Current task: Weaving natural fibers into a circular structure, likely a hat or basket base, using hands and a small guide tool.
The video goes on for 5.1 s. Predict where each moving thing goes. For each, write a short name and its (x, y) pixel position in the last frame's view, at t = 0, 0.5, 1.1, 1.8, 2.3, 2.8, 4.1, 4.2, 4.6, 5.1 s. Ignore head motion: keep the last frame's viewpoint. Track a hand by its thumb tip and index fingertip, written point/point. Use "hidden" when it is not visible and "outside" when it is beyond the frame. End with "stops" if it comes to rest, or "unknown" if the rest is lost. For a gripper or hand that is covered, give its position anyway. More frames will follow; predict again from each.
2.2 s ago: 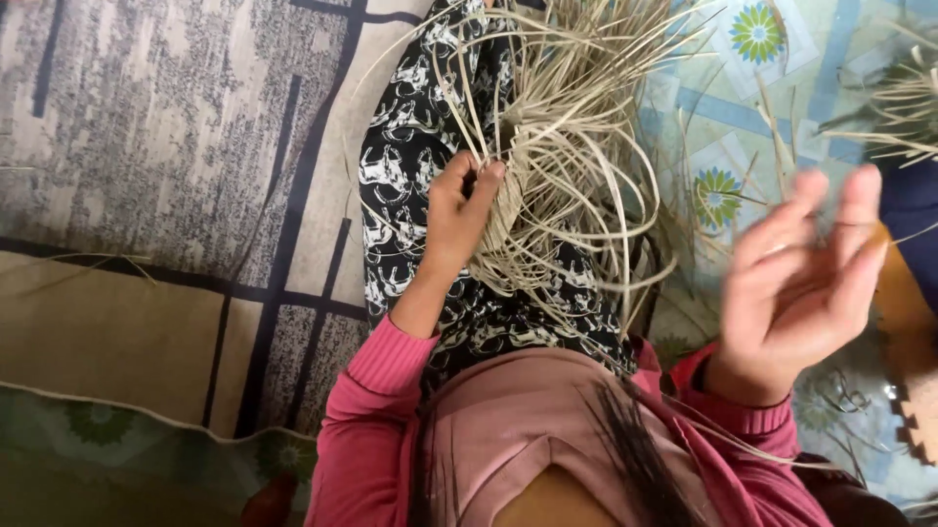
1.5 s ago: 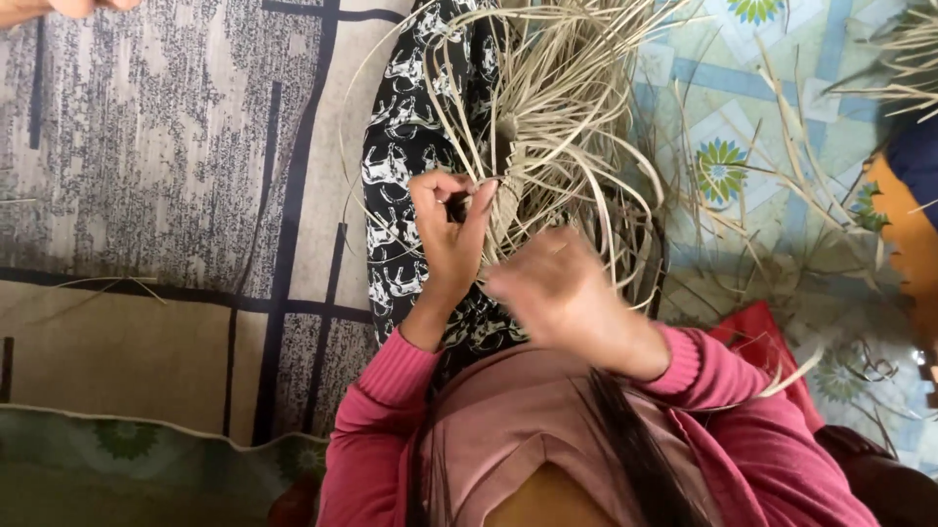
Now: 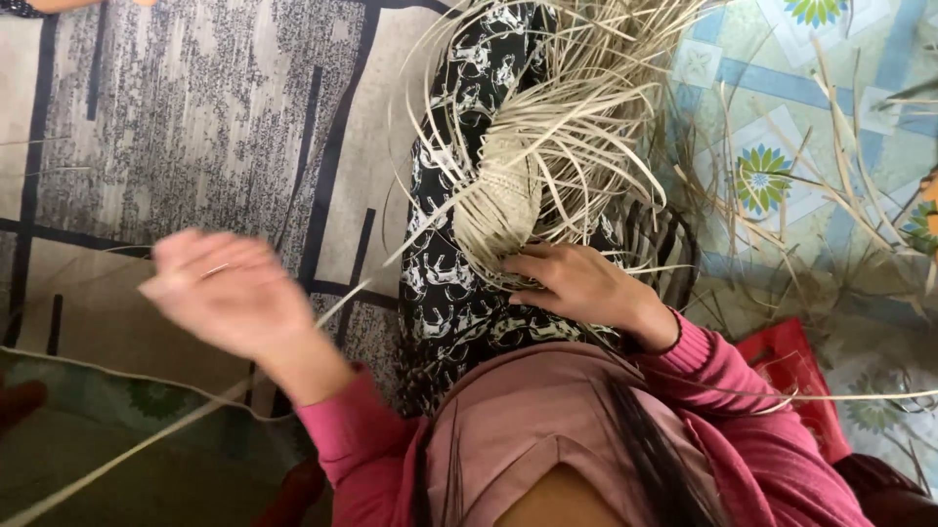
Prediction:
small woven straw basket with loose strands: (497, 202) (499, 205) (508, 198) (530, 201) (529, 206) (532, 207) (529, 205) (530, 206) (528, 209) (523, 212)
left hand: (201, 261)/(192, 239) (468, 204)/(457, 211) (506, 219)/(489, 238) (513, 249)/(523, 251) (511, 227)/(522, 231) (521, 229)/(526, 238) (511, 227)/(519, 243) (515, 227)/(521, 242) (513, 229)/(511, 243) (509, 226)/(508, 242)
right hand: (512, 298)/(505, 267) (520, 287)/(510, 263) (502, 250)/(525, 215) (533, 229)/(518, 219) (522, 270)/(517, 266) (550, 255)/(546, 256) (534, 253)/(531, 247) (515, 270)/(513, 264) (555, 263)/(550, 264) (534, 262)/(526, 265)

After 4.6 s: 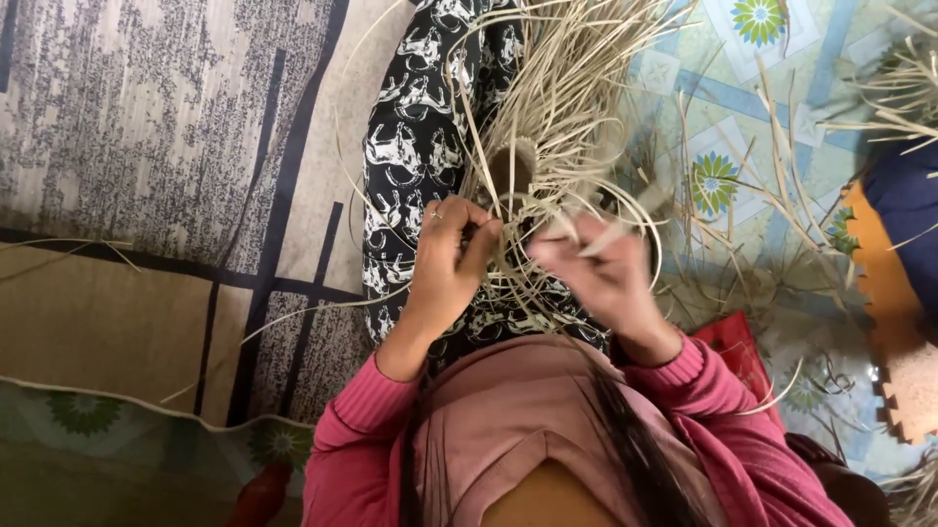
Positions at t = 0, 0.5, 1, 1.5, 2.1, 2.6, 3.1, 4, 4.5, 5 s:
small woven straw basket with loose strands: (513, 201) (507, 204) (498, 183) (509, 184) (514, 191) (511, 190) (513, 188) (513, 194) stops
left hand: (497, 221)/(494, 234) (493, 217)/(491, 233) (488, 200)/(486, 219) (510, 204)/(495, 212) (496, 210)/(503, 223) (500, 207)/(494, 221) (499, 206)/(503, 219) (501, 210)/(513, 215) (504, 209)/(509, 229) (503, 207)/(511, 229)
right hand: (541, 255)/(536, 256) (519, 254)/(511, 257) (511, 215)/(501, 218) (530, 196)/(508, 192) (501, 209)/(504, 205) (551, 226)/(550, 222) (516, 226)/(505, 225) (508, 230)/(529, 233) (549, 243)/(546, 240) (526, 243)/(519, 231)

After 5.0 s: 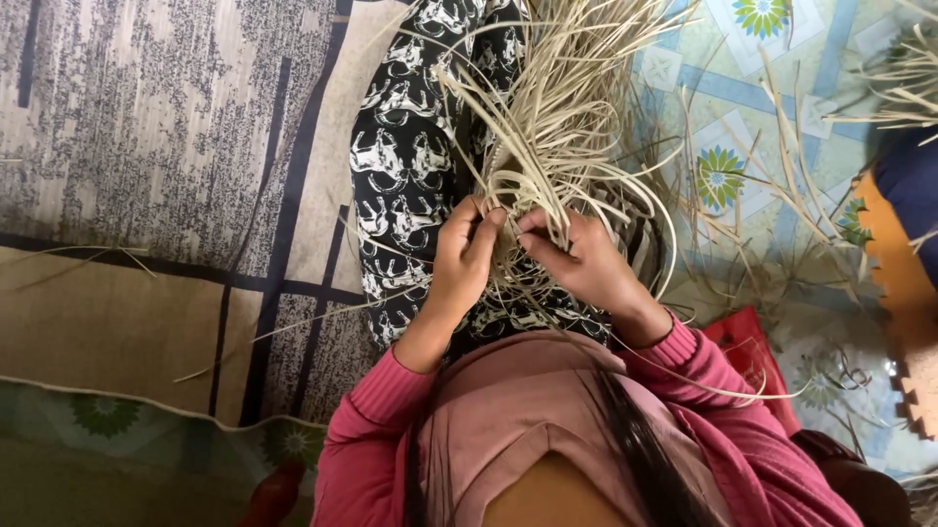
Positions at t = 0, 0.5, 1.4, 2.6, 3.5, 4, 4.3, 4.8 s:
left hand: (499, 209)/(508, 230) (526, 224)/(512, 221) (515, 212)/(509, 208) (504, 211)/(513, 203) (425, 216)/(424, 212) (393, 206)/(398, 164) (503, 200)/(494, 197) (501, 224)/(507, 215)
right hand: (524, 244)/(517, 232) (542, 219)/(522, 220) (637, 95)/outside (526, 223)/(511, 207) (528, 216)/(521, 199) (496, 238)/(502, 208) (500, 250)/(500, 233) (534, 221)/(520, 205)

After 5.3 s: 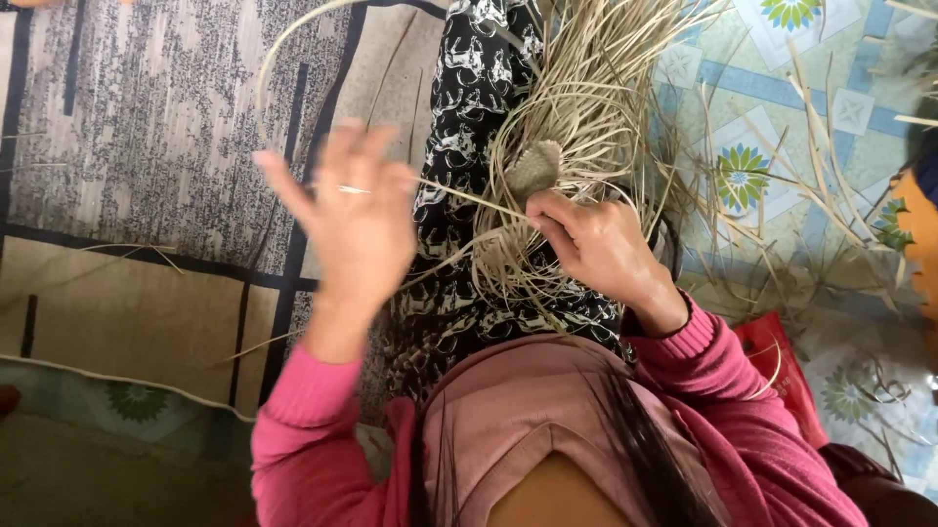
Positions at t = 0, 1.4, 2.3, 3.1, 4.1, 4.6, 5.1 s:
left hand: (387, 151)/(394, 143) (496, 221)/(495, 238) (520, 224)/(520, 228) (519, 197)/(520, 213) (520, 238)/(534, 228) (517, 244)/(526, 249) (503, 235)/(506, 241)
right hand: (541, 218)/(531, 215) (518, 264)/(512, 254) (536, 257)/(516, 240) (531, 311)/(517, 294) (543, 239)/(536, 235) (535, 247)/(531, 239) (607, 247)/(575, 264)

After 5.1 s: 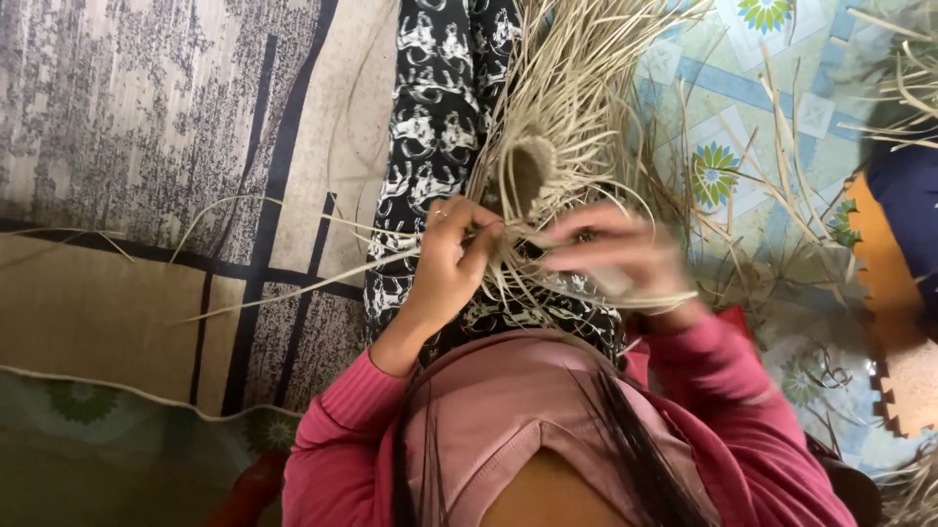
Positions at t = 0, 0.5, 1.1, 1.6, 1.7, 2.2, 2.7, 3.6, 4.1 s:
small woven straw basket with loose strands: (520, 198) (529, 201) (532, 204) (545, 203) (544, 202) (536, 197) (519, 202) (524, 200) (513, 201)
left hand: (499, 225)/(502, 231) (523, 233)/(525, 242) (531, 229)/(530, 244) (541, 240)/(537, 241) (538, 235)/(541, 238) (520, 225)/(527, 237) (522, 233)/(518, 242) (513, 226)/(520, 233) (515, 217)/(521, 220)
right hand: (605, 240)/(574, 257) (599, 268)/(604, 202) (547, 249)/(531, 239) (551, 224)/(543, 224) (553, 225)/(547, 217) (535, 251)/(527, 252) (536, 234)/(531, 226) (536, 242)/(529, 242) (521, 175)/(539, 157)

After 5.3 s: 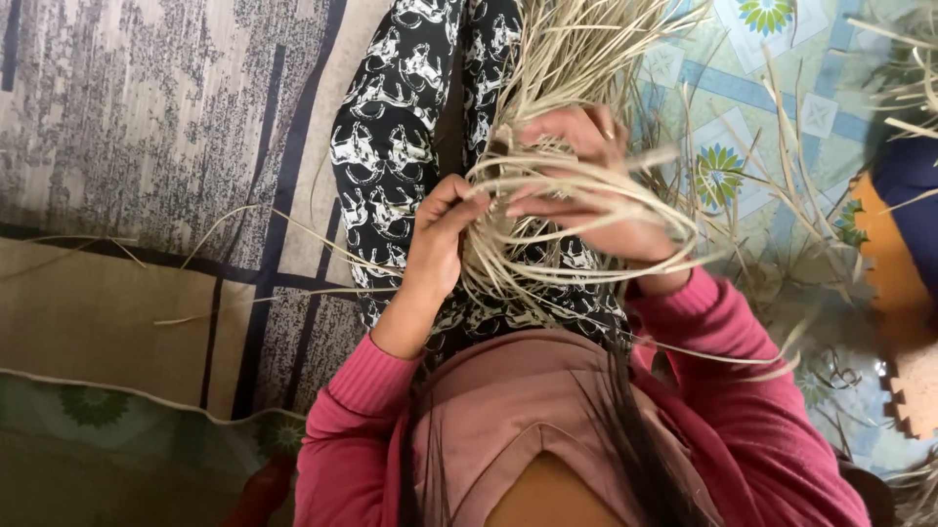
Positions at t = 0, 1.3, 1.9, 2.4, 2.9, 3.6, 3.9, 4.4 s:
small woven straw basket with loose strands: (495, 198) (520, 177) (510, 184) (500, 188) (497, 190) (493, 207) (491, 192) (497, 191)
left hand: (490, 201)/(485, 213) (534, 211)/(539, 206) (518, 196)/(513, 210) (514, 199)/(503, 216) (499, 211)/(491, 222) (505, 216)/(503, 217) (490, 209)/(489, 213) (501, 216)/(504, 208)
right hand: (508, 215)/(520, 187) (655, 242)/(659, 206) (539, 185)/(538, 190) (525, 168)/(527, 159) (493, 76)/(492, 91) (511, 173)/(506, 182) (489, 46)/(497, 47) (594, 96)/(546, 40)

